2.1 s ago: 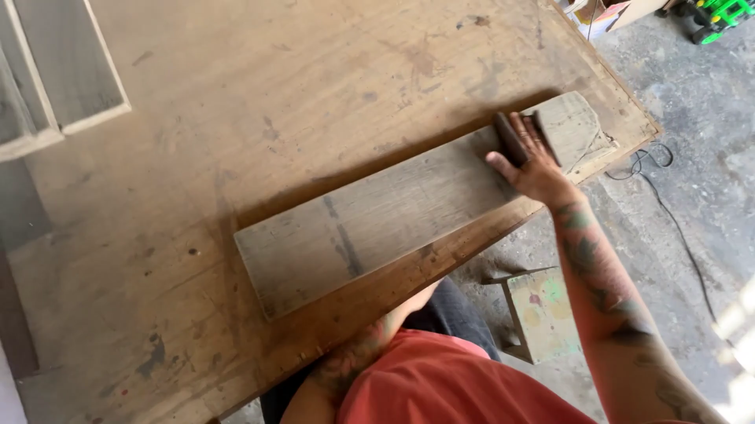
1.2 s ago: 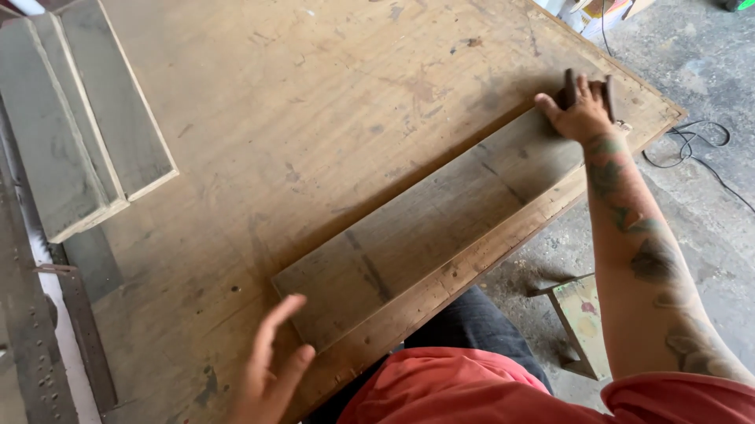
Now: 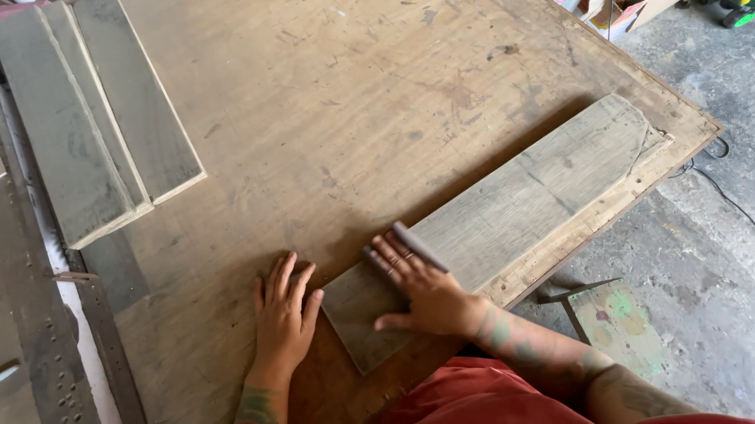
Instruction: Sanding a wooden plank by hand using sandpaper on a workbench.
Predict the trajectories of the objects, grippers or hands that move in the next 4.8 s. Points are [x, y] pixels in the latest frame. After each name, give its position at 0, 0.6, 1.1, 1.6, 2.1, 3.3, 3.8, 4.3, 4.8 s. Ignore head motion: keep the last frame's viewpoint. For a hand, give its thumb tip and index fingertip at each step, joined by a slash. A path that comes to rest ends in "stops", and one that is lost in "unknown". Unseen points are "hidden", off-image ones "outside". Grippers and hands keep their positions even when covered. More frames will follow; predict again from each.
folded dark brown sandpaper: [403, 257] [375, 325] [448, 266] [563, 190] [643, 129] [437, 251] [394, 297] [355, 299] [360, 301]
left hand: [321, 294]/[315, 266] [309, 288]/[312, 264] [366, 328]/[335, 266] [391, 343]/[357, 272] [389, 339]/[358, 272] [360, 323]/[331, 272] [349, 332]/[340, 285] [363, 327]/[347, 297] [317, 306]/[313, 282]
right hand: [374, 325]/[371, 248] [374, 406]/[334, 337] [428, 325]/[417, 257] [526, 211]/[537, 162] [594, 126]/[628, 101] [401, 310]/[409, 234] [369, 383]/[352, 296] [345, 400]/[323, 306] [346, 382]/[316, 306]

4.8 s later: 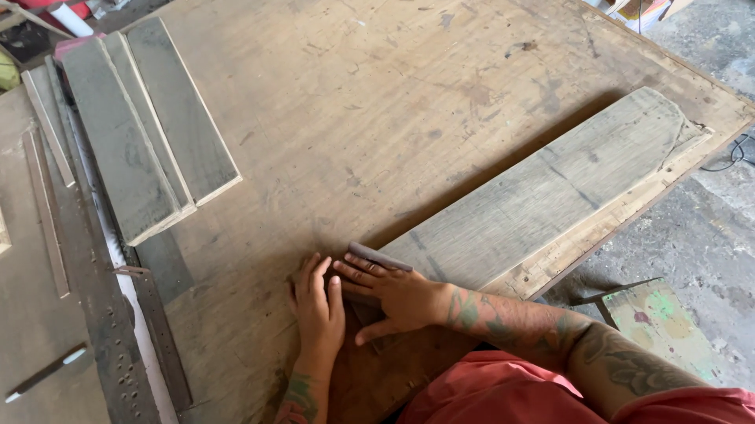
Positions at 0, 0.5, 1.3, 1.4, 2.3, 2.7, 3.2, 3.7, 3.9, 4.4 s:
folded dark brown sandpaper: [373, 273] [417, 235] [537, 161] [550, 153] [661, 86] [656, 83] [628, 103] [574, 138] [551, 153] [467, 197]
right hand: [361, 345]/[333, 279] [398, 297]/[383, 236] [501, 190]/[508, 145] [514, 179]/[522, 137] [604, 83]/[644, 60] [599, 82]/[645, 58] [568, 113]/[609, 78] [517, 164]/[546, 117] [496, 185]/[523, 134] [427, 256]/[438, 187]

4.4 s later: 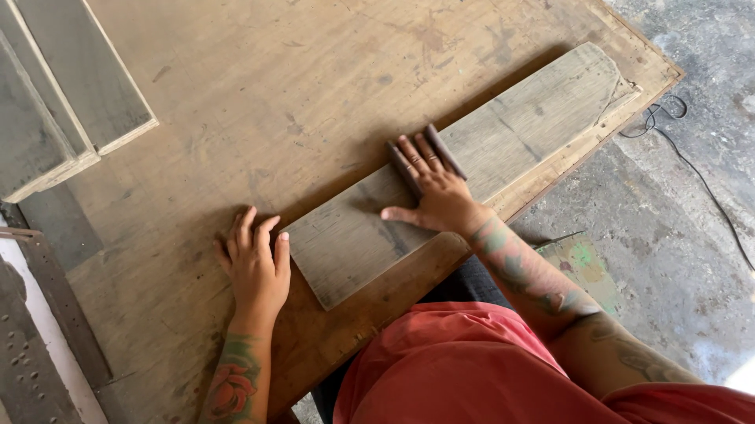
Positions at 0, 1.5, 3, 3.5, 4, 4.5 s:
folded dark brown sandpaper: [426, 159] [377, 226] [327, 217] [330, 207] [331, 204] [334, 201]
left hand: [285, 236]/[277, 219] [274, 237]/[274, 217] [276, 238]/[270, 217] [283, 223]/[261, 203] [287, 216]/[247, 199] [293, 216]/[234, 198]
right hand: [382, 220]/[396, 147] [361, 299]/[338, 231] [315, 283]/[288, 217] [317, 276]/[294, 200] [319, 271]/[294, 197] [320, 271]/[297, 200]

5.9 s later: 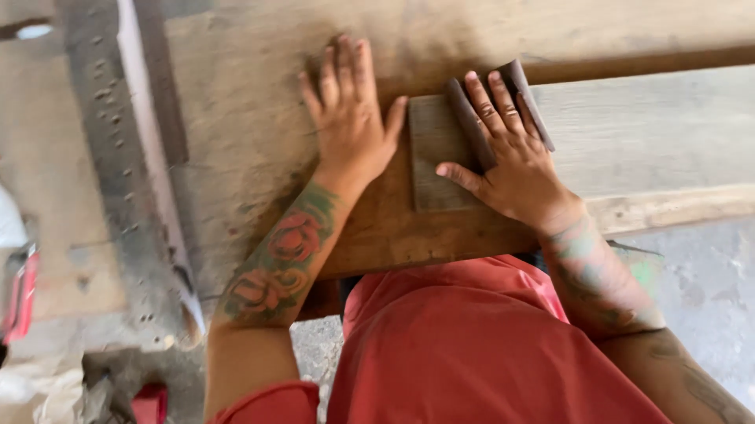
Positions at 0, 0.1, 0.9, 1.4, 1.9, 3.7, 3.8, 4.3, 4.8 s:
folded dark brown sandpaper: [499, 113] [518, 111] outside outside [552, 79] hidden [691, 128] [445, 128] [436, 89]
long gray wooden plank: [637, 135] [637, 135] [637, 135] [637, 135] [637, 135] hidden [609, 113] [603, 116] [615, 123]
left hand: [405, 98]/[359, 40] [406, 100]/[364, 42] [411, 130]/[400, 90] [410, 125]/[396, 89] [371, 63]/[314, 8] [343, 78]/[302, 27] [345, 77]/[306, 29] [360, 64]/[333, 83] [343, 72]/[337, 93]
right hand: [438, 167]/[462, 84] [457, 164]/[486, 82] outside outside [484, 122]/[528, 40] unknown

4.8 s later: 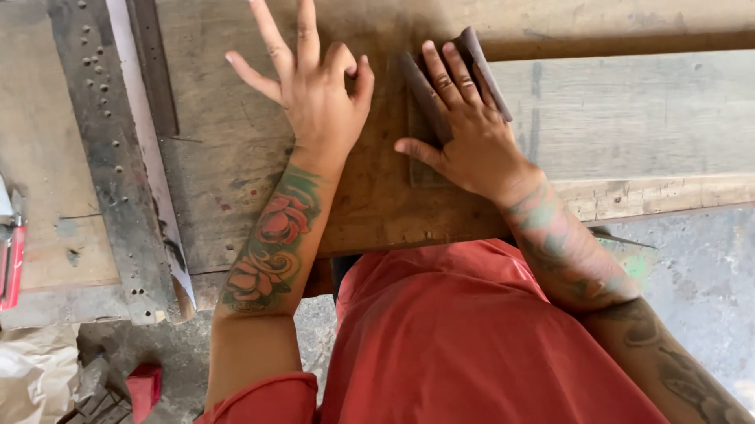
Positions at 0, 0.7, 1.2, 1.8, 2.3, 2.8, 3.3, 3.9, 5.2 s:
folded dark brown sandpaper: [455, 82] [460, 98] [565, 95] [714, 70] outside outside outside [484, 91] outside
left hand: [357, 60]/[350, 82] [368, 55]/[355, 79] [349, 44]/[345, 76] [347, 54]/[348, 77] [353, 64]/[343, 101] [355, 71]/[349, 105] [365, 56]/[363, 83] [351, 59]/[349, 82] [359, 39]/[360, 60]
right hand: [394, 152]/[419, 61] [406, 161]/[425, 78] [498, 150]/[528, 62] [628, 104]/[701, 26] outside outside [715, 68]/outside [414, 146]/[451, 59] outside

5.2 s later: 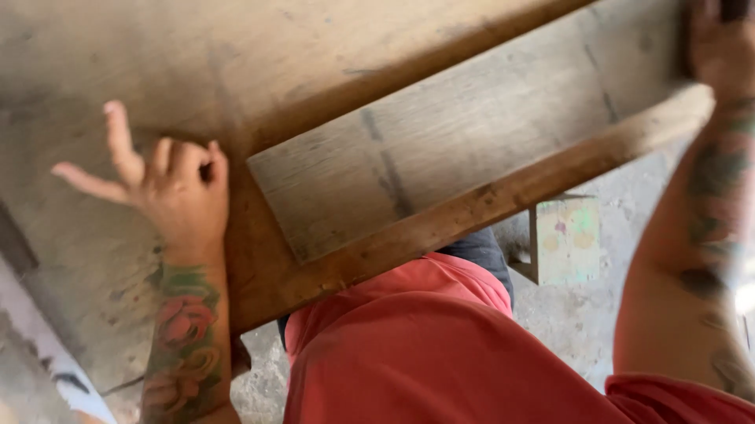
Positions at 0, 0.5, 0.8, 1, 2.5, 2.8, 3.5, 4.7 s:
folded dark brown sandpaper: [725, 12] hidden hidden hidden [629, 47] [677, 40] outside [628, 73]
long gray wooden plank: [507, 114] [507, 114] hidden hidden [472, 90] [472, 90] [477, 92] [480, 100]
left hand: [196, 137]/[202, 159] [192, 125]/[196, 148] [186, 125]/[194, 145] [189, 127]/[192, 139] [212, 129]/[219, 160] [206, 126]/[220, 162] [209, 124]/[222, 151] [210, 135]/[223, 158]

